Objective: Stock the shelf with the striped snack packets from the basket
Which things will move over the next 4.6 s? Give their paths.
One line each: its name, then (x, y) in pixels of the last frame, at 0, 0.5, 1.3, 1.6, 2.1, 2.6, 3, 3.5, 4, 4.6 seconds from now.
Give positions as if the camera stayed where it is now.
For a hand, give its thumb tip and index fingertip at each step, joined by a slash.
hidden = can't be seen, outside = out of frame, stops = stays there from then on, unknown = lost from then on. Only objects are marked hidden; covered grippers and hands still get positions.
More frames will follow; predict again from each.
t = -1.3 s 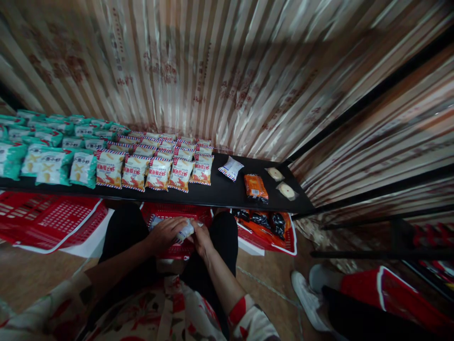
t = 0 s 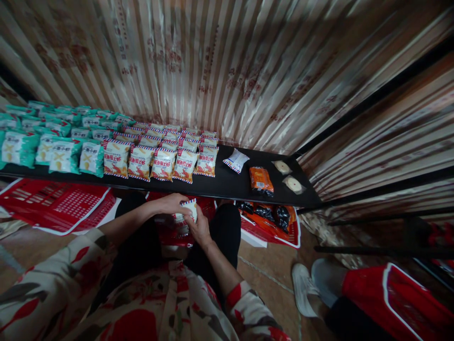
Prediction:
striped snack packet: (187, 211) (192, 210) (196, 202) (196, 200) (204, 197) (206, 191) (206, 187) (213, 183) (213, 177) (214, 171)
left hand: (190, 213)/(188, 211) (190, 203)/(191, 198) (194, 194)/(193, 194) (195, 193)/(193, 195) (200, 198)/(199, 195) (202, 200)/(200, 194) (202, 194)/(200, 189) (206, 190)/(204, 185) (205, 185)/(203, 179) (203, 198)/(206, 186)
right hand: (186, 216)/(191, 203) (194, 208)/(195, 202) (200, 198)/(199, 196) (202, 196)/(200, 194) (209, 193)/(206, 192) (213, 187)/(208, 186) (215, 190)/(211, 188) (214, 190)/(214, 188) (215, 183)/(214, 182) (215, 177)/(216, 176)

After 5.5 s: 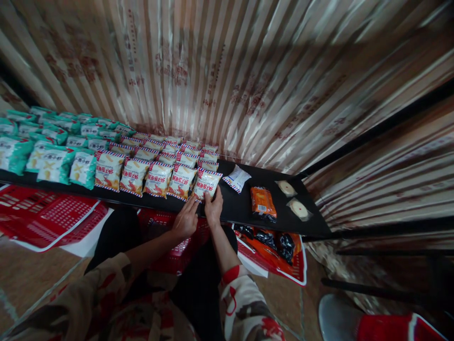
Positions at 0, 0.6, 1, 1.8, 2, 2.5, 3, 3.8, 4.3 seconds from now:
left hand: (195, 215)/(200, 201) (194, 213)/(200, 201) (193, 214)/(200, 202) (182, 212)/(188, 198) (180, 211)/(186, 196) (181, 210)/(185, 194) (179, 208)/(184, 194) (170, 207)/(179, 195) (171, 210)/(180, 198)
right hand: (208, 193)/(216, 186) (209, 191)/(214, 186) (208, 192)/(215, 186) (189, 199)/(193, 189) (186, 194)/(190, 186) (182, 192)/(186, 185) (181, 194)/(185, 186) (178, 196)/(181, 189) (177, 200)/(182, 192)

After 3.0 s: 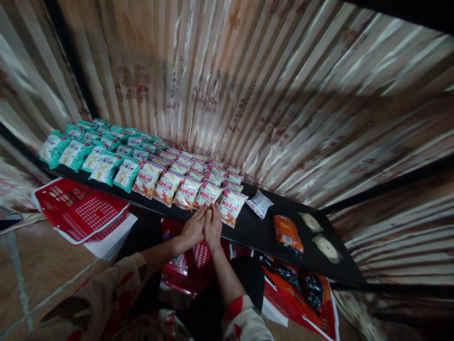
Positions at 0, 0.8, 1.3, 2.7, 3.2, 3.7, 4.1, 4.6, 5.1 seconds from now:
left hand: (204, 225)/(211, 211) (195, 223)/(205, 211) (196, 226)/(205, 215) (158, 202)/(168, 192) (153, 187)/(154, 172) (151, 181)/(150, 167) (153, 182)/(151, 167) (152, 181)/(147, 167) (155, 178)/(151, 164)
right hand: (210, 211)/(211, 204) (206, 212)/(207, 206) (206, 217)/(208, 210) (182, 189)/(182, 183) (162, 167)/(163, 162) (158, 165)/(155, 163) (158, 164)/(155, 162) (158, 162)/(154, 162) (166, 157)/(163, 158)

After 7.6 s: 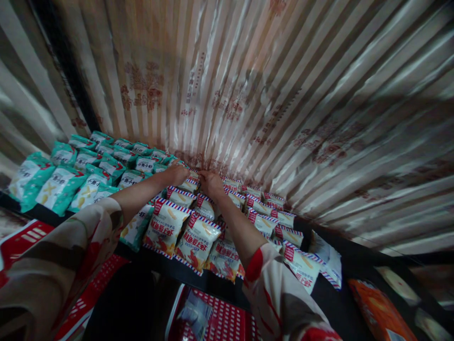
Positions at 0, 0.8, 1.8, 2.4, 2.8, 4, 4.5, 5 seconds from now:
left hand: (185, 177)/(183, 183) (197, 180)/(198, 184) unknown
right hand: (200, 176)/(197, 176) (220, 165)/(209, 172) (222, 170)/(212, 177) (228, 172)/(217, 179) (236, 187)/(229, 185) (201, 282)/(201, 253) (203, 277)/(203, 249) (227, 265)/(225, 237)

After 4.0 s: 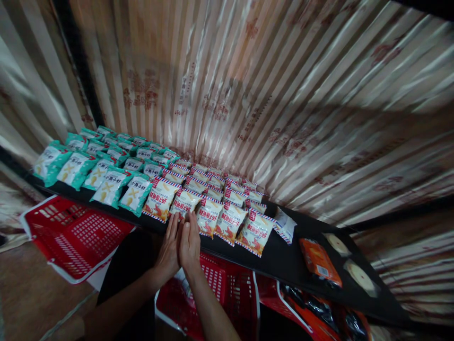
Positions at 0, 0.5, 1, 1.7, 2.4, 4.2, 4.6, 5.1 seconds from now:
left hand: (185, 239)/(184, 220) (183, 224)/(186, 206) (187, 219)/(192, 202) (194, 178)/(200, 181) (192, 177)/(194, 180) (193, 170)/(197, 174) stops
right hand: (188, 224)/(189, 213) (189, 222)/(190, 210) (204, 212)/(206, 200) (212, 183)/(205, 188) (207, 182)/(200, 191) (208, 170)/(205, 181) (206, 170)/(203, 182) (205, 171)/(202, 183)

